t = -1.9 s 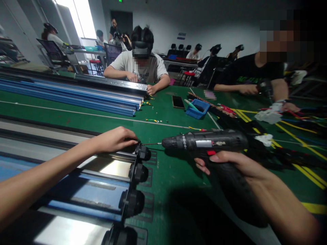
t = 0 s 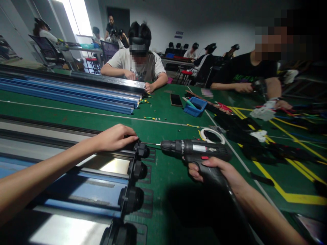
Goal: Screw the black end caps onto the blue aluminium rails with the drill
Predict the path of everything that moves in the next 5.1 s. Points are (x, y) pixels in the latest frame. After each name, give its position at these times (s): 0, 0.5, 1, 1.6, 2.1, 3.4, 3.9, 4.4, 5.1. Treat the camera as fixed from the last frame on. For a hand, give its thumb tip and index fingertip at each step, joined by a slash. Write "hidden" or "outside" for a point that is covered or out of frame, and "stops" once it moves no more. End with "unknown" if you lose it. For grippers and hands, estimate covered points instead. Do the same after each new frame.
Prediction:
black cordless drill: (202, 152) (199, 153) (198, 153) (203, 148) (212, 144) (209, 146) (207, 146) (197, 150) (196, 152)
small screw: hidden hidden hidden hidden hidden hidden (144, 116) (140, 116) (143, 123)
left hand: (138, 139)/(132, 144) (139, 139)/(133, 144) (140, 140)/(136, 144) (138, 141)/(142, 140) (141, 144)/(140, 142) (175, 136)/(175, 136) (147, 118)/(146, 120) (143, 117)/(134, 122) (143, 124)/(140, 123)
right hand: (203, 163)/(195, 164) (201, 162)/(195, 167) (200, 161)/(188, 160) (204, 156)/(191, 149) (213, 149)/(201, 139) (209, 148)/(197, 139) (212, 153)/(191, 143) (200, 158)/(182, 149) (201, 161)/(181, 152)

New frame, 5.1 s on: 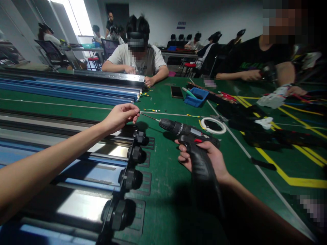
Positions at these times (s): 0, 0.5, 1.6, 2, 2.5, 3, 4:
black cordless drill: (194, 137) (194, 138) (196, 140) (198, 138) (215, 163) (207, 161) hidden
left hand: (141, 112)/(138, 112) (142, 112)/(139, 114) (143, 114)/(139, 113) (135, 103)/(133, 106) (131, 141)/(129, 144) (129, 141)/(129, 143) (130, 141)/(125, 146)
right hand: (198, 145)/(179, 138) (198, 145)/(178, 140) (198, 148)/(178, 141) (197, 148)/(182, 141) (223, 176)/(198, 167) (215, 174)/(194, 167) unknown

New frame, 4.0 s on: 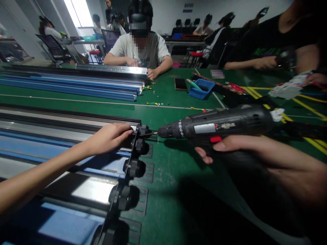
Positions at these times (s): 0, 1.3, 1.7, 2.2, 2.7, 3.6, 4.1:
black cordless drill: hidden (212, 132) (211, 132) (210, 133) (204, 139) (206, 141) (207, 141)

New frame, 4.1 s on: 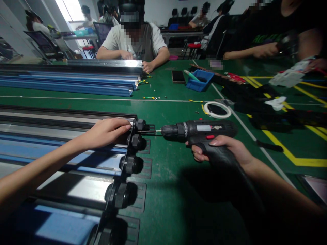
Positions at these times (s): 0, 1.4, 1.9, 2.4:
black cordless drill: (206, 133) (211, 128) (208, 128) (207, 129)
left hand: (130, 128)/(127, 133) (135, 129)/(138, 133) unknown
right hand: (210, 143)/(191, 143) (214, 137)/(195, 135) (209, 137)/(196, 134) (209, 139)/(197, 139)

